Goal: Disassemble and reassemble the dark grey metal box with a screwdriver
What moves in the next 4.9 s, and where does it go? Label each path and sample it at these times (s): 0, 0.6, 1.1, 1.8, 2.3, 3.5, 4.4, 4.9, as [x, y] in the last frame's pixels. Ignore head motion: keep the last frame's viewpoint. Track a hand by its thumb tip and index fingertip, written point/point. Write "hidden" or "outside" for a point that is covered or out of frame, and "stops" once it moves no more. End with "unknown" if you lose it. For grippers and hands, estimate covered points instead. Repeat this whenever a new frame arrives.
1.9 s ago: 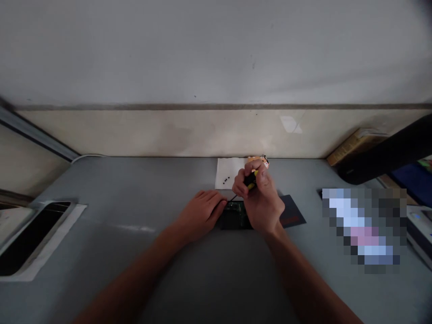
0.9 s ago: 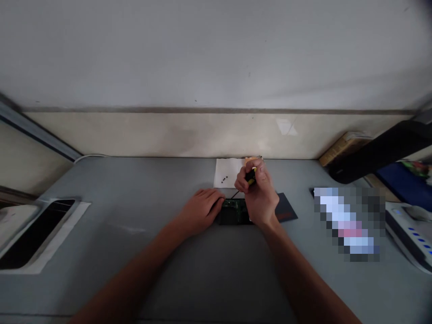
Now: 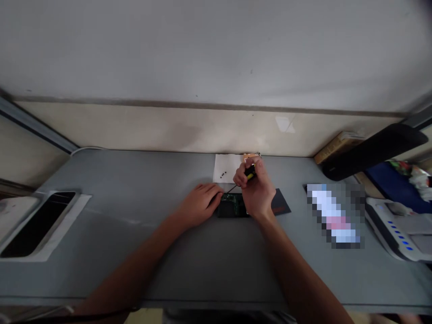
right hand: [259, 158]/[251, 170] [255, 160]/[250, 172] [257, 160]/[252, 172] [252, 160]/[247, 172] [253, 159]/[249, 171] [249, 163]/[246, 175] [255, 159]/[251, 172] [256, 159]/[251, 172]

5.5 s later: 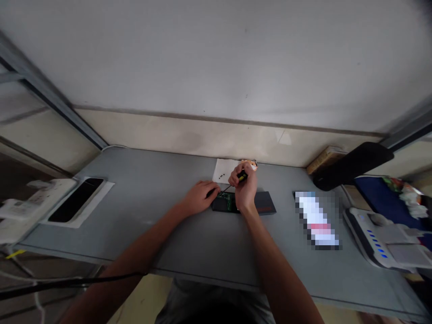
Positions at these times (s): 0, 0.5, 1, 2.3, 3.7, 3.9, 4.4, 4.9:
black and yellow screwdriver: [240, 176] [237, 178] [243, 175] [290, 176] [263, 204] [260, 197] [259, 191] [257, 189]
green circuit board: [229, 201] [229, 201] [229, 201] [234, 204] [237, 225] stops
dark grey metal box lid: [262, 202] [262, 202] [262, 202] [262, 202] [251, 206] [249, 201] stops
small black screw: hidden hidden [220, 191] [237, 178] stops
left hand: [218, 189]/[219, 193] [218, 189]/[220, 193] [221, 191]/[222, 192] [234, 213]/[239, 193] [213, 192]/[215, 197] [214, 190]/[215, 195] stops
right hand: [244, 162]/[241, 173] [241, 162]/[239, 174] [248, 161]/[245, 173] [310, 162]/[302, 171] [253, 207]/[254, 200] [248, 202]/[251, 195] [247, 196]/[251, 190] [247, 196]/[251, 190]

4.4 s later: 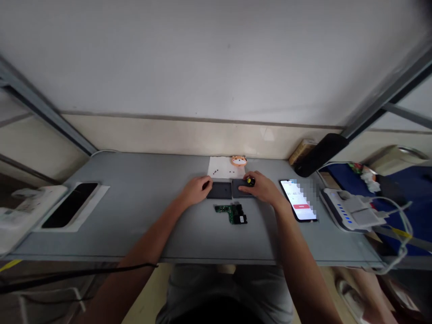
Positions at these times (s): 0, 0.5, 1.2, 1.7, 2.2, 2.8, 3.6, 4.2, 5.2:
black and yellow screwdriver: [250, 181] [248, 180] [250, 179] [251, 181] [251, 183] [251, 181] [255, 183] [252, 223] [252, 220]
left hand: [210, 183]/[210, 188] [210, 182]/[211, 187] [210, 183]/[211, 188] [210, 183]/[211, 188] [210, 181]/[212, 186] [210, 181]/[211, 186] [209, 180]/[213, 178] [204, 179]/[207, 175] [205, 185]/[211, 183]
right hand: [240, 187]/[243, 181] [240, 187]/[242, 182] [240, 185]/[243, 182] [241, 185]/[243, 182] [242, 186]/[244, 183] [242, 186]/[244, 182] [245, 183]/[246, 181] [237, 226]/[239, 216] [239, 218]/[239, 213]

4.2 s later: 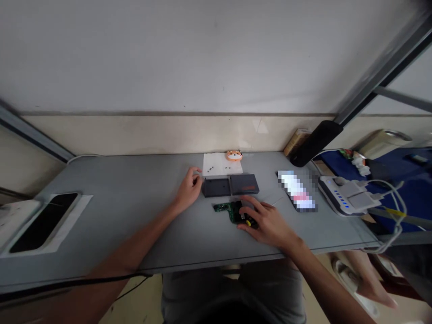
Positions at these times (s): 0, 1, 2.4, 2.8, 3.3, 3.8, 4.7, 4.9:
black and yellow screwdriver: [253, 219] [253, 216] [232, 188] [231, 190] [259, 170] [247, 165] [251, 165] [252, 167]
green circuit board: [232, 211] [231, 208] [219, 183] [219, 186] [222, 184] stops
left hand: [199, 177]/[202, 173] [200, 184]/[207, 181] [200, 185]/[205, 183] [200, 185]/[204, 185] [199, 180]/[202, 180] [223, 195]/[226, 177] [222, 195]/[225, 180] [220, 189]/[221, 179]
right hand: [238, 223]/[239, 213] [240, 215]/[239, 210] [222, 192]/[222, 186] [222, 196]/[222, 189] [259, 161]/[248, 166] [247, 157]/[245, 166] [260, 151]/[251, 164] [260, 150]/[251, 164]

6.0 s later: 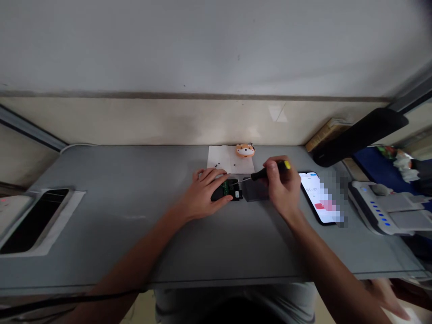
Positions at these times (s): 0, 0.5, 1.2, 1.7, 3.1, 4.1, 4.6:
black and yellow screwdriver: [263, 174] [257, 176] [247, 175] [251, 181] [256, 179] stops
left hand: [230, 194]/[232, 179] [230, 200]/[233, 177] [229, 198]/[231, 185] [228, 199]/[230, 183] [226, 189]/[223, 186] [230, 197]/[234, 180] [230, 197]/[233, 180]
right hand: [269, 160]/[265, 169] [255, 165]/[256, 173] [237, 172]/[241, 176] [240, 177]/[241, 180] [258, 168]/[254, 175] stops

